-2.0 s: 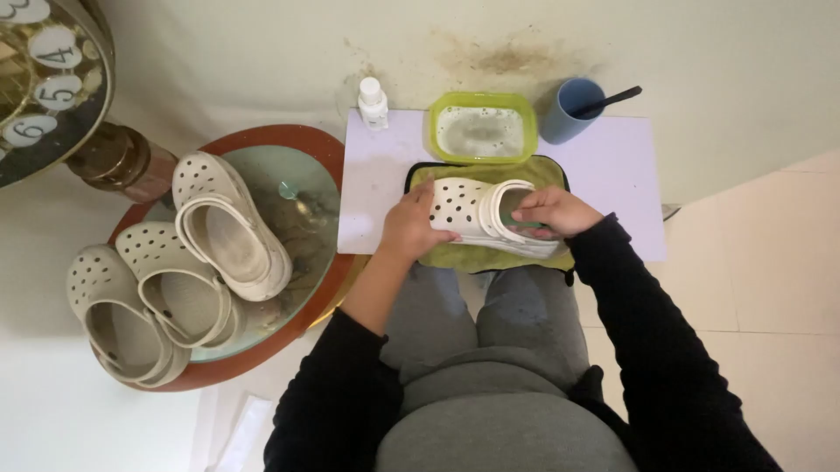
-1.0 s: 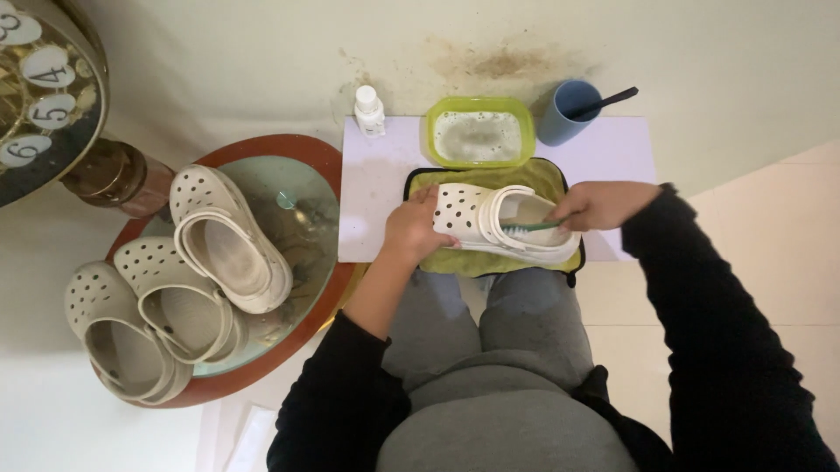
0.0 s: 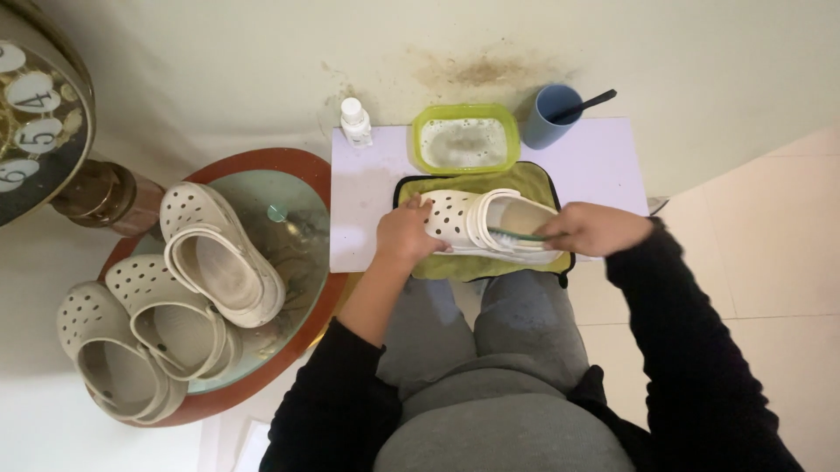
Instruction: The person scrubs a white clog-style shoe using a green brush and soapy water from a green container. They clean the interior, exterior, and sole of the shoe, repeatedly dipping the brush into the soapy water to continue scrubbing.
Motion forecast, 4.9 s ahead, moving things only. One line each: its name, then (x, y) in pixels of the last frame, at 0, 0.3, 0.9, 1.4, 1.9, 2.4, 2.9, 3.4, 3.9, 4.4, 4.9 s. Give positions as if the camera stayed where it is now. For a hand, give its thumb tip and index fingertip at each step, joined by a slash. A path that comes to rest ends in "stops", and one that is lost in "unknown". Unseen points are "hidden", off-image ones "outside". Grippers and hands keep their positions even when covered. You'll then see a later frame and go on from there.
green scrub brush: (520, 236) (505, 233) (542, 219) (578, 206) (643, 209) (633, 209) (566, 234) (531, 209) (532, 208) (524, 216) (520, 212)
left hand: (445, 249)/(429, 204) (446, 251)/(429, 205) (446, 249)/(429, 204) (450, 248)/(428, 198) (424, 234)/(398, 206) (385, 241)/(371, 220) (497, 270)/(481, 197) (482, 246)/(477, 195) (480, 246)/(476, 201) stops
right hand: (541, 248)/(542, 256) (510, 242)/(506, 243) (492, 232)/(499, 236) (608, 219)/(611, 231) (676, 224)/(649, 233) (649, 235)/(631, 228) (583, 245)/(589, 239) (552, 213)/(556, 211) (559, 211)/(557, 207) (554, 220)/(554, 214) (544, 218)/(549, 215)

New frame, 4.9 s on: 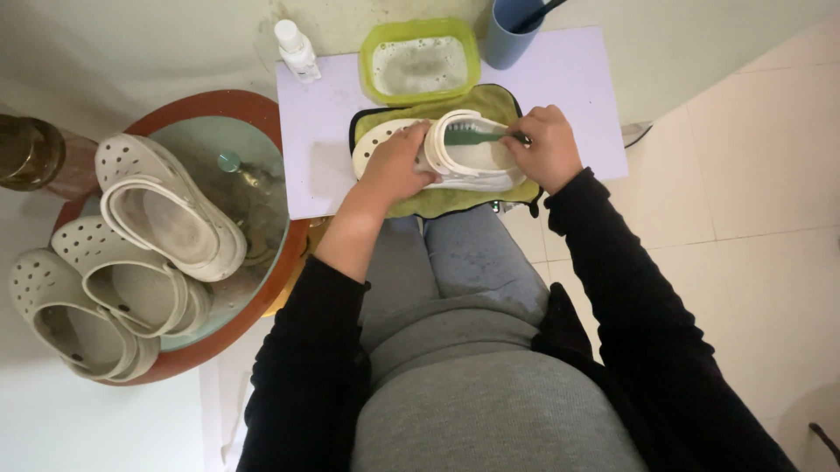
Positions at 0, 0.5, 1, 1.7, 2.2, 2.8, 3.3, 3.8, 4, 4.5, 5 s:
white clog shoe: (438, 149) (440, 153) (439, 153) (439, 153) (439, 150) (432, 157) (427, 162) (261, 130) (230, 142) (212, 160) (195, 160)
green scrub brush: (480, 135) (501, 132) (521, 135) (488, 147) (556, 122) (541, 113) (517, 121) (355, 98) (311, 138) (251, 163) (235, 159)
left hand: (437, 181)/(431, 129) (433, 178)/(430, 126) (433, 178)/(429, 125) (433, 178)/(428, 126) (391, 187)/(352, 114) (376, 190)/(344, 136) (371, 193)/(342, 139) (192, 158)/(147, 91) (157, 140)/(143, 85) (139, 126)/(143, 94) (53, 152)/(49, 141)
right hand: (506, 140)/(511, 135) (541, 120)/(543, 117) (554, 130)/(557, 127) (518, 142)/(520, 141) (549, 164)/(554, 160) (491, 190)/(528, 148) (479, 201)/(507, 144) (295, 194)/(336, 125) (255, 216)/(297, 152) (224, 229)/(247, 171) (236, 231)/(254, 179)

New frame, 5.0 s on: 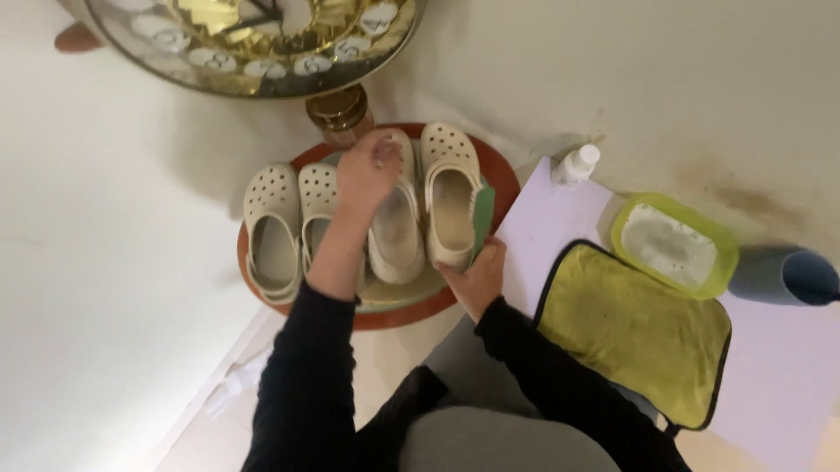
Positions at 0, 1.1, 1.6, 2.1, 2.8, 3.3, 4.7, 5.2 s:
white clog shoe: (394, 210) (403, 195) (500, 251) (434, 259) (637, 298) (671, 328) (655, 330) (663, 330)
green scrub brush: (482, 220) (635, 300) (665, 285) (570, 223) (816, 351) (805, 383) (797, 388) (806, 384)
left hand: (394, 150)/(392, 137) (391, 192)/(395, 214) (463, 260)/(466, 288) (445, 285)/(439, 272) (659, 334)/(637, 339) (722, 360)/(703, 356) (547, 295)/(545, 267) (619, 361)/(642, 297)
right hand: (438, 269)/(482, 243) (598, 329)/(598, 322) (614, 313)/(619, 270) (535, 259)/(536, 223) (771, 371)/(772, 347) (779, 404)/(771, 384) (761, 401)/(755, 387) (773, 400)/(760, 385)

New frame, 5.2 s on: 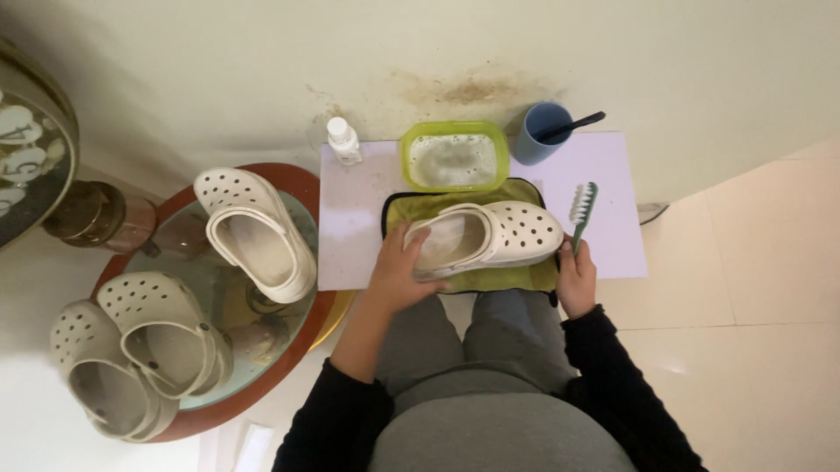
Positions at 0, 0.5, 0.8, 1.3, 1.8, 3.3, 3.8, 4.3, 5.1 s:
white clog shoe: (482, 237) (471, 235) (466, 238) stops
green scrub brush: (580, 216) (566, 213) (487, 163) (451, 156) (446, 163) (511, 178) (511, 243) (501, 258) (502, 228)
left hand: (446, 290)/(428, 229) (431, 275)/(420, 227) (480, 271)/(467, 239) (477, 260)/(464, 235) (440, 258)/(426, 235) (455, 275)/(452, 250) (464, 270)/(466, 259) (477, 252)/(473, 252) (472, 255)/(476, 237)
right hand: (567, 244)/(558, 237) (565, 239)/(561, 227) (497, 182)/(509, 174) (475, 173)/(473, 165) (469, 175)/(458, 166) (532, 191)/(532, 196) (521, 279)/(515, 262) (500, 298)/(502, 280) (501, 262)/(503, 245)

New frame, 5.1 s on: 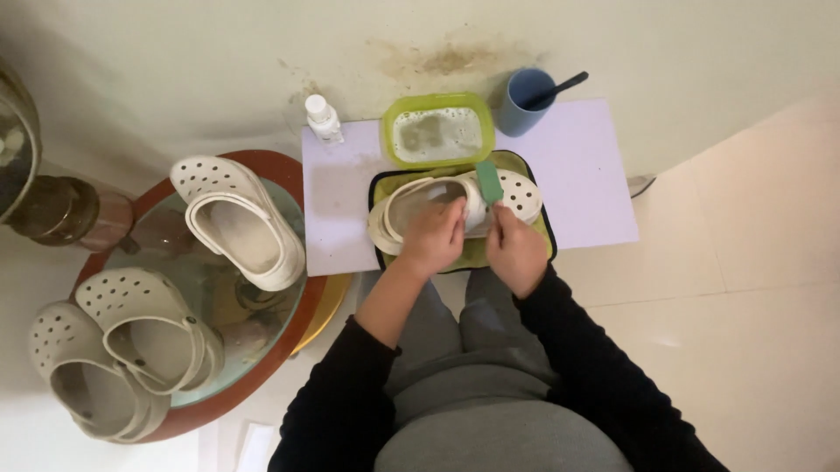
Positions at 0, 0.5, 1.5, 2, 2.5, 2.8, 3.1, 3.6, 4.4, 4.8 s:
green scrub brush: (492, 191) (485, 188) (474, 173) (481, 180) (480, 178) (482, 224) (484, 199) (483, 179) (480, 253) (550, 175)
left hand: (463, 220)/(466, 202) (462, 220)/(463, 201) (463, 219)/(466, 198) (461, 216)/(463, 193) (454, 212)/(459, 190) (453, 208)/(460, 185) (453, 212)/(461, 188) (455, 215)/(465, 193) (465, 211)/(465, 191) (483, 202)/(461, 215)
right hand: (493, 226)/(494, 208) (486, 217)/(488, 218) (483, 201)/(482, 198) (488, 211)/(489, 205) (484, 208)/(486, 204) (479, 256)/(484, 240) (482, 234)/(483, 219) (485, 209)/(487, 204) (493, 286)/(491, 277) (560, 209)/(556, 201)

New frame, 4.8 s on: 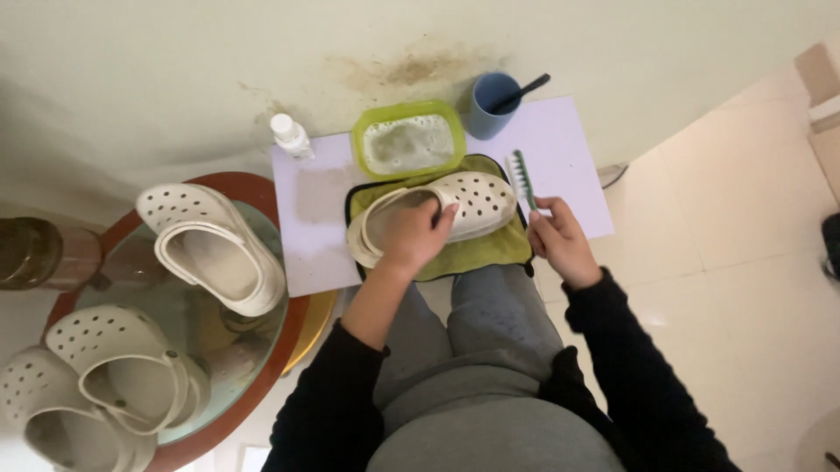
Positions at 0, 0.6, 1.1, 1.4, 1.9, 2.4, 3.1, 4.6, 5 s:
green scrub brush: (522, 182) (402, 149) (431, 137) (429, 130) (433, 140) (440, 133) (473, 217) (469, 242) (490, 222)
left hand: (458, 214)/(438, 228) (469, 241)/(450, 249) (497, 226)/(473, 208) (531, 237)/(519, 247) (556, 362)/(561, 366) (469, 249)/(461, 233) (450, 208)/(438, 196) stops
right hand: (535, 215)/(530, 207) (425, 157)/(415, 150) (446, 142)/(453, 145) (447, 135)/(456, 146) (438, 144)/(436, 143) (461, 146)/(460, 142) (480, 255)/(478, 249) (463, 276)/(466, 280) (484, 261)/(490, 246)

